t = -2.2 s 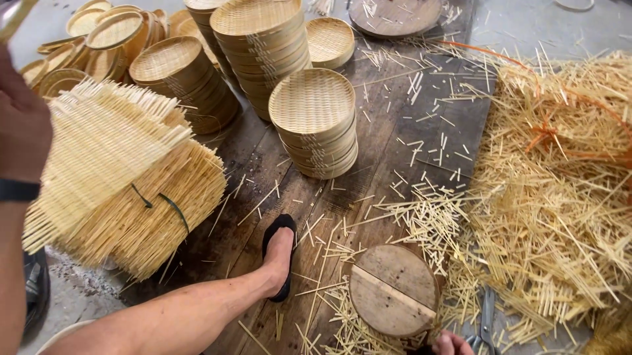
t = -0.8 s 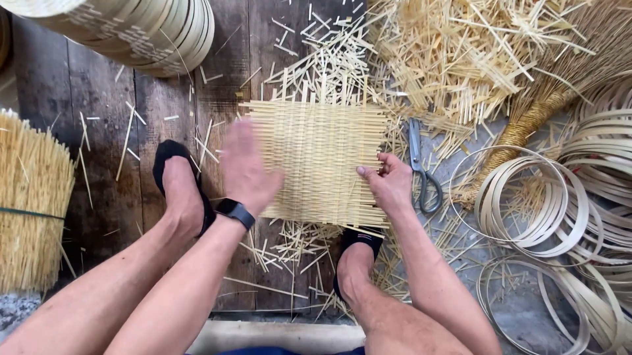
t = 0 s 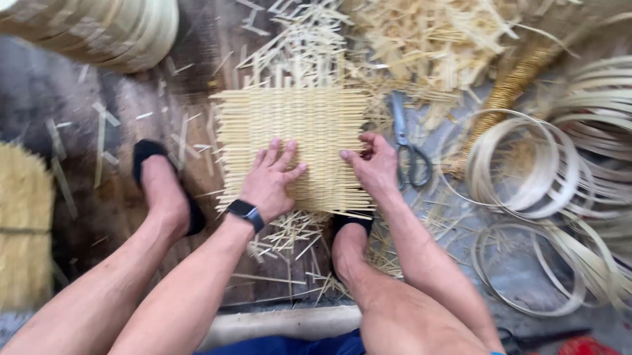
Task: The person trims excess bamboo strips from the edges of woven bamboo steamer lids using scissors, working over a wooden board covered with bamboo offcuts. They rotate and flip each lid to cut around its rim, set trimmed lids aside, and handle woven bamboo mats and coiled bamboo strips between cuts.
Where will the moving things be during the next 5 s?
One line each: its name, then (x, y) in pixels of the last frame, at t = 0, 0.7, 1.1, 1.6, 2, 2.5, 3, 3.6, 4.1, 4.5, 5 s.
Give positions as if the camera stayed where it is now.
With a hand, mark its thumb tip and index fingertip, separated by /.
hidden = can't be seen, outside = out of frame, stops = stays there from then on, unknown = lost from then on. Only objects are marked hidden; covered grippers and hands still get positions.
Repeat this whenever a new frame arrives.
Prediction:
woven bamboo mat: (293, 150) (290, 136) (301, 162) stops
thin bamboo hoop: (497, 160) (501, 150) (420, 181) (378, 311) (328, 234) (288, 174) (307, 173) (300, 150) stops
left hand: (287, 199)/(307, 166) (296, 184)/(302, 142) (304, 121)/(320, 103) (272, 131)/(311, 179) (262, 145)/(285, 205) (223, 142)/(230, 175) (225, 135)/(230, 166) (251, 145)/(245, 133) (253, 152)/(257, 136) (261, 149)/(254, 138) (260, 155)/(256, 145)
right hand: (344, 152)/(360, 138) (492, 191)/(489, 188) (569, 175)/(539, 165) (317, 208)/(328, 189) (298, 205)/(287, 189) (425, 92)/(395, 114) (410, 102)/(400, 137) (351, 141)/(357, 130) (354, 144)/(357, 132) (354, 143)/(358, 134) (354, 136)/(360, 130)

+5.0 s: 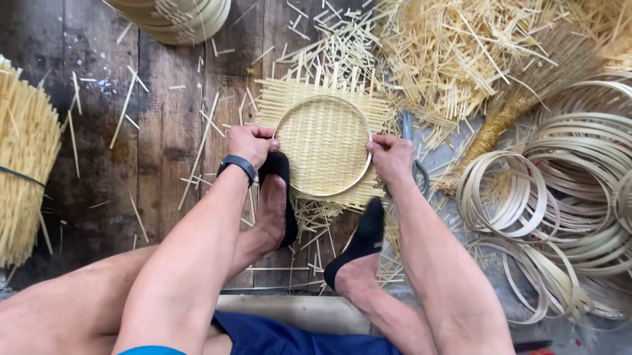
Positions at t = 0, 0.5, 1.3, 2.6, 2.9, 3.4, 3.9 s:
round wooden mold with handle: hidden hidden hidden (327, 112) (325, 126) (328, 122) (331, 126)
woven bamboo mat: (323, 144) (328, 126) (320, 135) (333, 102) (328, 117) (332, 116) (336, 121)
gray metal scissors: (412, 156) (412, 156) (412, 156) (403, 158) (406, 171) (382, 139) (390, 131)
left hand: (276, 144)/(273, 133) (312, 96)/(305, 83) (325, 86)/(317, 98) (339, 122)/(331, 74) (330, 142)/(345, 106) (350, 144)/(342, 112) (345, 156)/(349, 125)
right hand: (368, 140)/(373, 135) (303, 173)/(317, 124) (342, 95)/(339, 103) (403, 180)/(406, 171) (395, 179)/(409, 188) (396, 151)/(403, 154) (403, 136)/(416, 138)

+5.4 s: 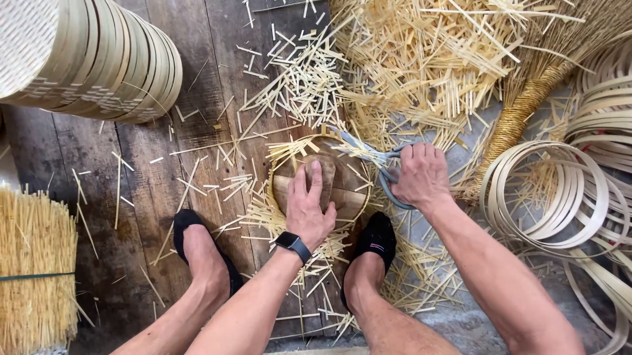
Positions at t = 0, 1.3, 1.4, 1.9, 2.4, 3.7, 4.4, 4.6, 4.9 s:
round wooden mold with handle: (320, 183) (314, 190) (308, 187) (309, 189) (314, 195) (320, 203) (323, 206) stops
woven bamboo mat: (320, 183) (314, 190) (308, 187) (309, 189) (314, 195) (320, 203) (323, 206) stops
gray metal scissors: (380, 161) (365, 164) (378, 164) (375, 164) (366, 165) (360, 171) (407, 160) stops
left hand: (330, 202)/(313, 158) (306, 213)/(332, 175) (321, 215)/(328, 175) (328, 220)/(331, 195) (335, 206)/(303, 159) (330, 234)/(340, 201) (326, 153)/(318, 152) (336, 157)/(324, 159) (301, 149)/(292, 151)
right hand: (393, 169)/(410, 159) (395, 165)/(405, 160) (403, 168)/(410, 166) (392, 166)/(411, 164) (384, 173)/(403, 156) (389, 184)/(406, 154) (380, 191)/(392, 182) (361, 193)/(365, 193) (364, 206)/(367, 204)

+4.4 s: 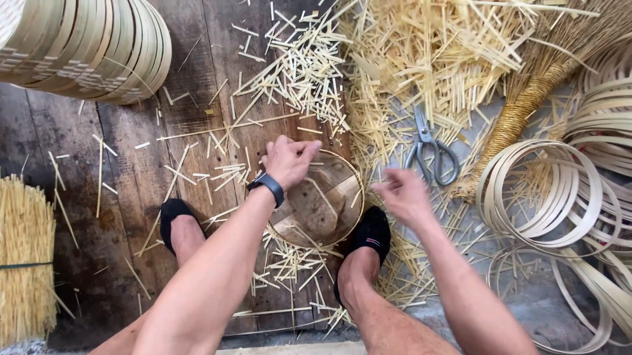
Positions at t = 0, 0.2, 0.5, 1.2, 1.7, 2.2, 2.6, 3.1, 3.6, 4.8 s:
round wooden mold with handle: (316, 197) (316, 197) (315, 202) (322, 175) (312, 189) (351, 198) (416, 180) (411, 179) (403, 177) (308, 161)
woven bamboo mat: (316, 197) (316, 197) (315, 202) (322, 177) (312, 191) (323, 175) (294, 163) (249, 100) outside outside
left hand: (321, 142)/(313, 141) (332, 147)/(319, 149) (295, 137)/(286, 139) (276, 195)/(278, 193) (279, 204)/(280, 200) (286, 191)/(291, 179) (247, 194)/(246, 187) (212, 158)/(225, 152) outside (135, 225)/(157, 218)
right hand: (375, 184)/(386, 175) (354, 185)/(358, 185) (358, 198)/(360, 196) (359, 205)/(354, 202) (350, 202)/(377, 174) (373, 188)/(350, 183) (464, 185)/(422, 160) (442, 183)/(415, 166) (433, 176)/(410, 166) (345, 177)/(336, 175)

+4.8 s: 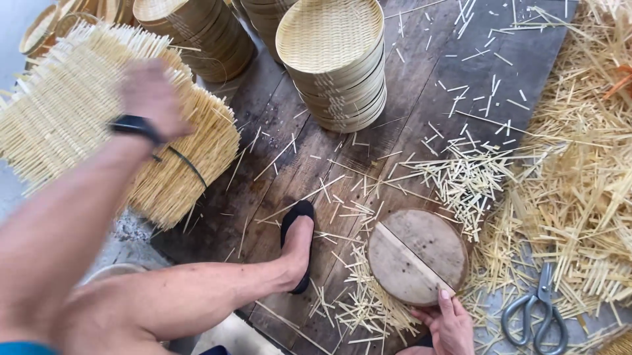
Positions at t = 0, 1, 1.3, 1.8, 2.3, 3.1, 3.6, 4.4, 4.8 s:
stack of woven bamboo lids: (336, 65) (336, 65) (336, 65) (338, 76) (345, 74) (358, 106) stops
woven bamboo mat: (84, 99) (423, 269) (416, 260) (415, 241) (415, 231) (427, 245) (413, 251) stops
left hand: (304, 214)/(313, 218) (384, 258)/(376, 223) (338, 176)/(307, 172) (349, 138)/(312, 109) (353, 132)/(310, 115) (373, 234)/(373, 225) (338, 203)/(325, 177) (469, 292)/(468, 296) (443, 237)/(417, 287)
right hand: (444, 290)/(434, 284) (450, 297)/(454, 288) (449, 291)/(453, 284) (446, 285)/(451, 279) (446, 281)/(451, 276) (470, 282)/(485, 283) outside (507, 328)/(526, 300) (439, 305)/(428, 285)

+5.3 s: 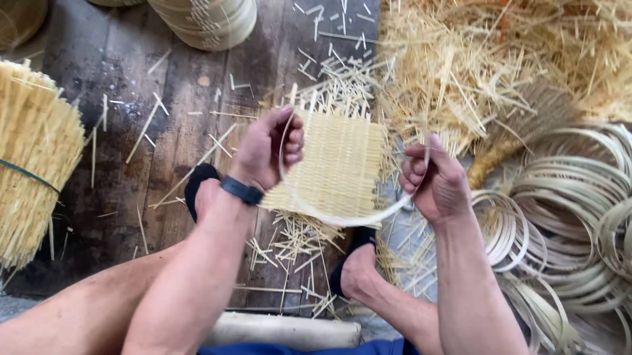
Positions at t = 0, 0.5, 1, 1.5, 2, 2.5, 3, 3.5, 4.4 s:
woven bamboo mat: (331, 166) (331, 166) (331, 166) (331, 166) (331, 166) (331, 166) (327, 142) (331, 141) (334, 132)
thin bamboo hoop: (354, 163) (328, 153) (319, 154) (322, 163) (321, 166) (320, 164) (324, 148) (325, 148) (335, 131)
left hand: (288, 106)/(293, 124) (269, 106)/(272, 123) (276, 134)/(274, 133) (281, 155)/(278, 151) (279, 155)/(276, 152) (278, 153)/(274, 150) (326, 120)/(325, 122) (323, 124)/(325, 123) (335, 130)/(333, 105)
right hand: (437, 136)/(408, 150) (402, 145)/(377, 150) (363, 164)/(366, 157) (366, 169)/(368, 162) (363, 170)/(368, 163) (363, 169)/(367, 162) (288, 207)/(296, 171) (299, 194)/(299, 161) (455, 158)/(460, 166)

